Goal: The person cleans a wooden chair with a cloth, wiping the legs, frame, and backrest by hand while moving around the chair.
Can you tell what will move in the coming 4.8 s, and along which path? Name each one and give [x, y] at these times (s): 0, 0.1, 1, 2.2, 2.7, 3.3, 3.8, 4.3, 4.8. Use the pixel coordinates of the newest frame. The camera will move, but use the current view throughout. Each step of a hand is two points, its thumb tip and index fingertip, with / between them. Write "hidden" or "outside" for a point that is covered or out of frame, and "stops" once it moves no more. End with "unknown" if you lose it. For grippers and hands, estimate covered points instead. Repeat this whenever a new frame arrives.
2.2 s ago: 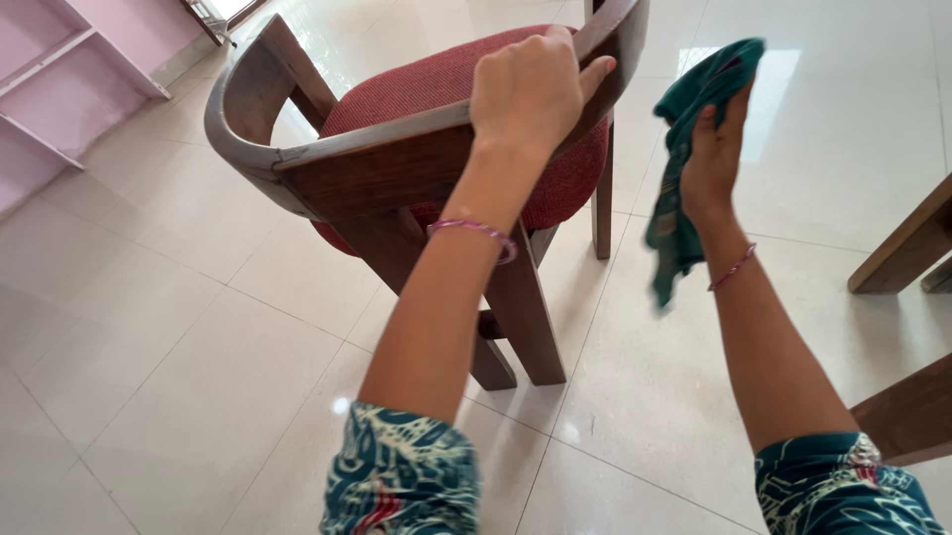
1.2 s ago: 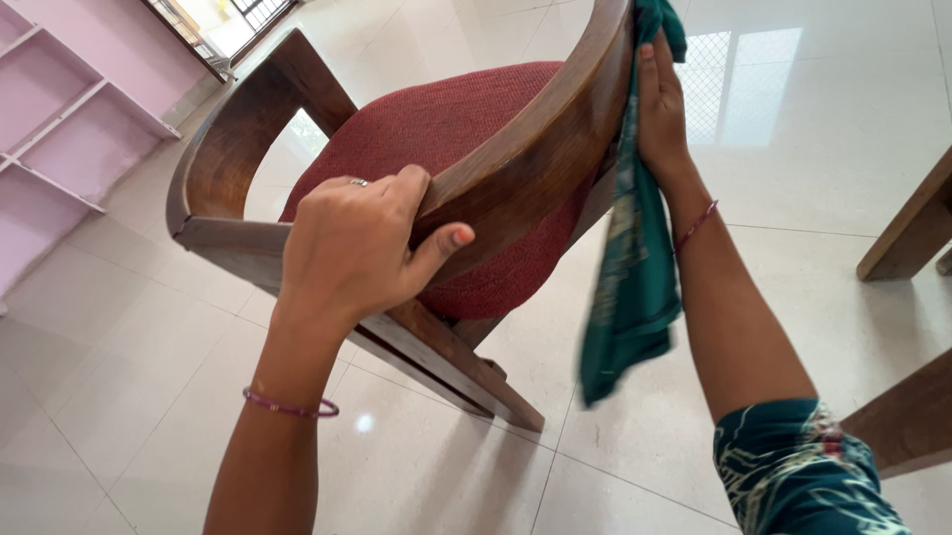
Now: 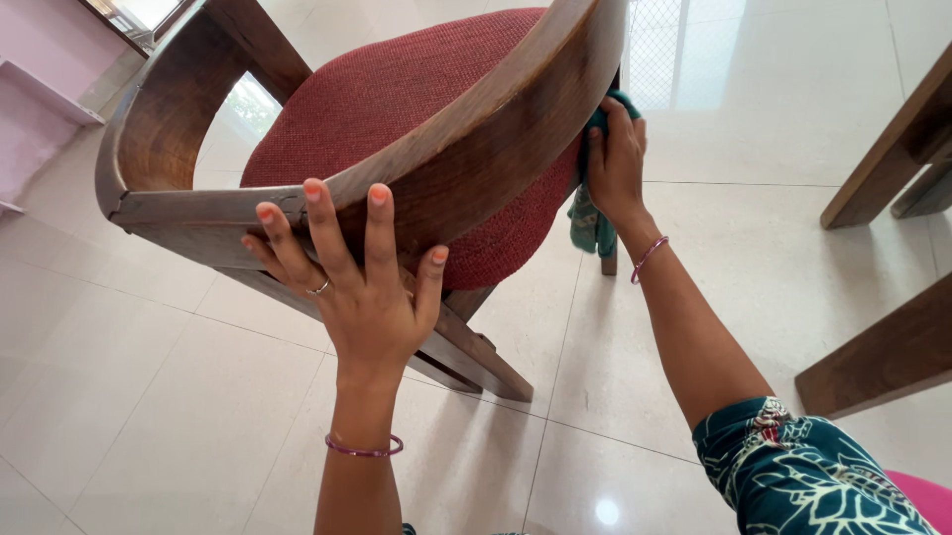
teal cleaning cloth: [595, 175] [592, 193] [626, 174] [602, 241] [515, 342] [513, 349] [521, 415] [517, 412] [459, 345]
left hand: [440, 249]/[381, 194] [438, 249]/[378, 192] [432, 262]/[381, 202] [419, 271]/[401, 248] [433, 241]/[403, 223] [420, 280]/[389, 257] [416, 292]/[401, 260] [423, 296]/[410, 261] [431, 335]/[415, 295]
right hand: [598, 126]/[597, 104] [593, 148]/[596, 119] [621, 120]/[598, 110] [565, 211]/[578, 176] [504, 299]/[516, 274] [476, 348]/[476, 329] [534, 393]/[539, 360] [529, 387]/[534, 362] [465, 331]/[495, 310]

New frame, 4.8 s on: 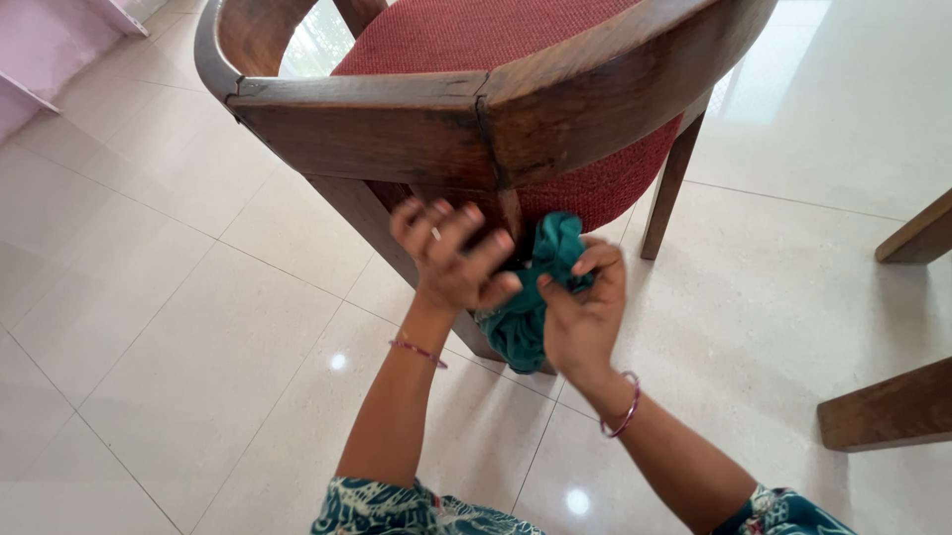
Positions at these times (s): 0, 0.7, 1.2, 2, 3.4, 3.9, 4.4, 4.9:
wooden chair with red cushioned seat: [494, 111] [494, 111] [494, 111] [494, 111] [494, 111] [494, 111] [494, 111] [516, 111]
teal cleaning cloth: [533, 294] [483, 289] [481, 285] [488, 285] [518, 376] [626, 252] [683, 238] [698, 178]
left hand: [513, 276]/[507, 232] [433, 255]/[432, 271] [455, 260]/[454, 270] [454, 250]/[444, 264] [550, 393]/[547, 376] [633, 324]/[636, 280] [655, 268]/[669, 233] [620, 272]/[649, 230]
right hand: [540, 282]/[579, 264] [452, 258]/[525, 180] [494, 268]/[521, 219] [495, 280]/[515, 237] [549, 373]/[546, 357] [641, 248]/[648, 233] [722, 224]/[728, 214] [690, 166]/[745, 134]

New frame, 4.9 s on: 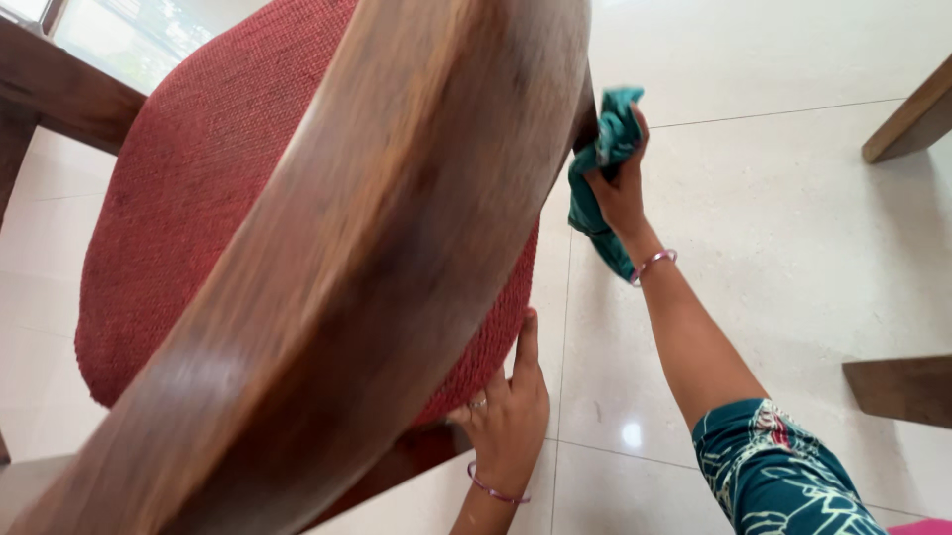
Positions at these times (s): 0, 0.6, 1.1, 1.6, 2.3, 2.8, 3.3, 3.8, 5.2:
wooden chair with red cushioned seat: [320, 230] [330, 228] [323, 238] [321, 242] [311, 261] [291, 233] [272, 249] [269, 243] [232, 335]
teal cleaning cloth: [598, 175] [595, 254] [590, 241] [614, 212] [635, 235] [620, 240] [542, 92] [551, 275] [493, 145]
left hand: [520, 356]/[527, 316] [520, 352]/[517, 335] [519, 356]/[514, 336] [517, 363]/[507, 342] [499, 359]/[489, 331] [438, 354]/[434, 332] [360, 388]/[353, 377] [330, 437]/[325, 410] [227, 461]/[86, 486]
right hand: [584, 163]/[633, 109] [601, 242]/[636, 226] [610, 217]/[619, 210] [620, 175]/[622, 150] [607, 225]/[614, 218] [628, 198]/[619, 199] [528, 144]/[537, 64] [532, 306]/[547, 252] [495, 103]/[503, 21]

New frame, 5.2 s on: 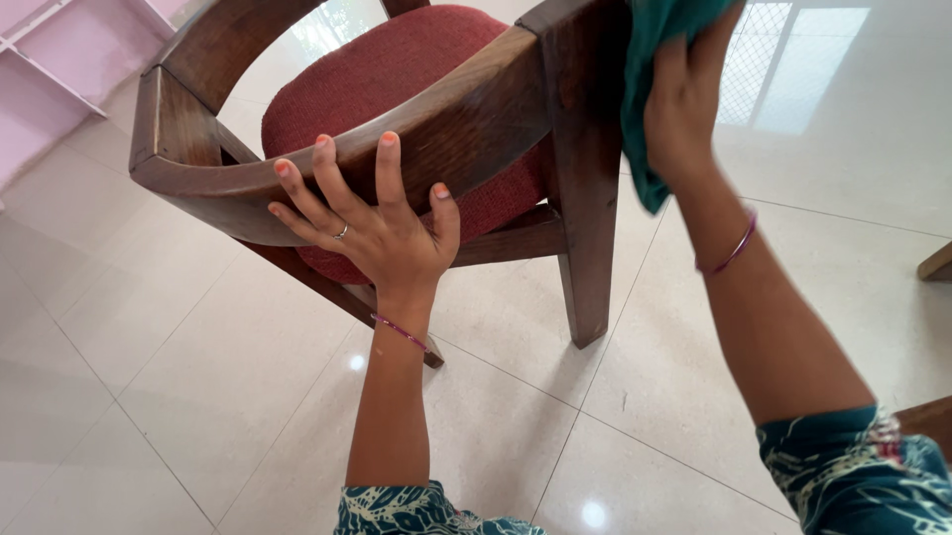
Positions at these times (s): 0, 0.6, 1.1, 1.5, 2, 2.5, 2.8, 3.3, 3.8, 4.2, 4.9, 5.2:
wooden chair with red cushioned seat: [414, 149] [437, 136] [455, 135] [446, 132] [428, 133] [428, 131] [430, 132] [425, 135] stops
teal cleaning cloth: [652, 74] [623, 202] [608, 342] [608, 304] [602, 337] [622, 253] [606, 341] [642, 218] [584, 282] [515, 285] [616, 312] [623, 275]
left hand: [432, 182]/[386, 138] [458, 165]/[416, 114] [485, 166]/[425, 111] [488, 171]/[439, 115] [485, 182]/[421, 127] [490, 183]/[418, 121] [492, 184]/[415, 123] [491, 179]/[421, 120] [487, 186]/[420, 124] stops
right hand: [671, 42]/outside [570, 233]/[610, 198] [577, 340]/[603, 323] [610, 296]/[616, 282] [622, 296]/[610, 294] [635, 222]/[614, 211] [617, 296]/[613, 302] [648, 210]/[631, 207] [554, 285]/[567, 262] [489, 288]/[489, 261] [581, 310]/[590, 296] [570, 280]/[586, 261]

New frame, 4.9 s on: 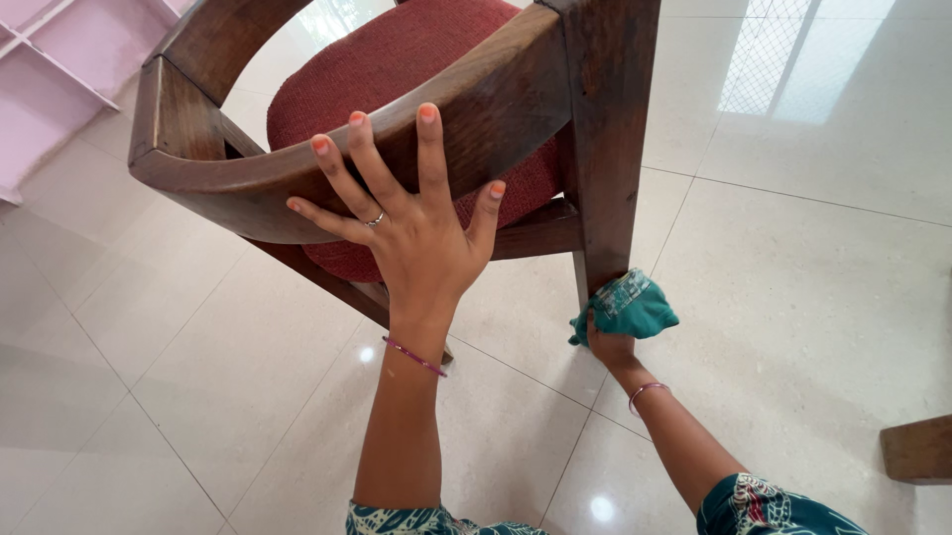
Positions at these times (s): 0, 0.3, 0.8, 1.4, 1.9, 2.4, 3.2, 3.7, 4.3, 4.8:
wooden chair with red cushioned seat: [419, 137] [424, 133] [430, 132] [421, 135] [434, 140] [421, 129] [432, 127] [437, 124] [439, 112] [450, 106]
teal cleaning cloth: [628, 308] [636, 270] [610, 319] [640, 241] [600, 280] [542, 305] [525, 323] [548, 243] [545, 268] [549, 284]
left hand: [496, 180]/[427, 116] [500, 181]/[428, 117] [508, 194]/[432, 118] [508, 194]/[435, 117] [391, 230]/[300, 168] [248, 182]/[162, 106] [202, 183]/[166, 125] [209, 189]/[164, 134] [202, 167]/[170, 113] [240, 169]/[192, 100]
right hand: [592, 305]/[601, 292] [581, 275]/[598, 256] [620, 292]/[619, 279] [596, 253]/[616, 188] [543, 299]/[568, 248] [476, 322]/[516, 306] [543, 284]/[517, 272] [556, 167]/[537, 153] [523, 283]/[515, 258] [523, 309]/[521, 284]

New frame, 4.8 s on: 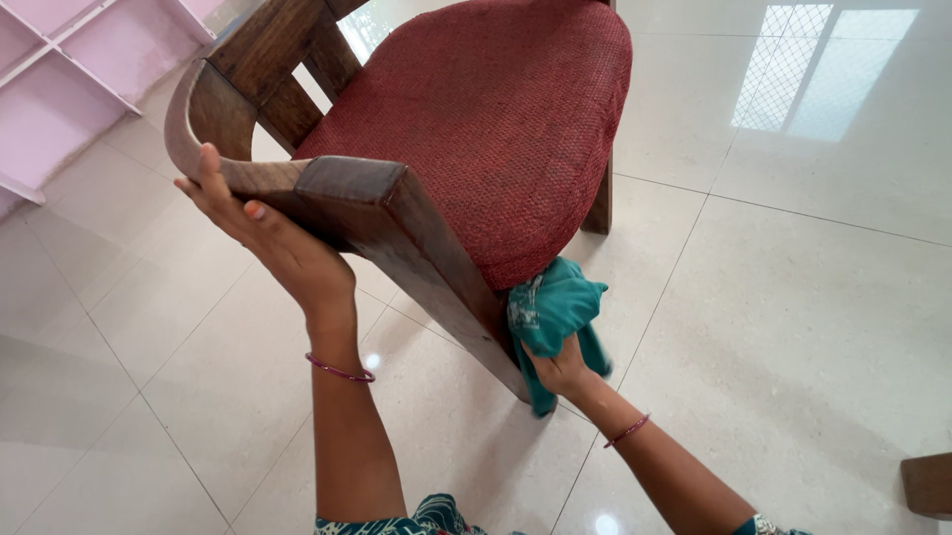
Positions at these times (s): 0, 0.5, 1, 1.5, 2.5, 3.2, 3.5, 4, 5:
wooden chair with red cushioned seat: [454, 152] [469, 127] [433, 122] [417, 143] [425, 173] [448, 175] [450, 173] [452, 167] [465, 164]
teal cleaning cloth: [555, 315] [596, 241] [645, 16] [650, 9] [703, 271] [536, 297] [492, 311] [697, 226] [688, 206]
left hand: [248, 218]/[206, 148] [518, 213]/[414, 132] [441, 273]/[383, 254] [425, 301]/[343, 291] [277, 255]/[255, 237] [279, 262]/[265, 247] [282, 258]/[265, 244] stops
right hand: [528, 339]/[527, 314] [626, 201]/[597, 193] [585, 6]/outside outside [680, 230]/[714, 240] [478, 304]/[476, 286] [512, 292]/[492, 286] [669, 225]/[663, 209] [656, 196]/[664, 190]

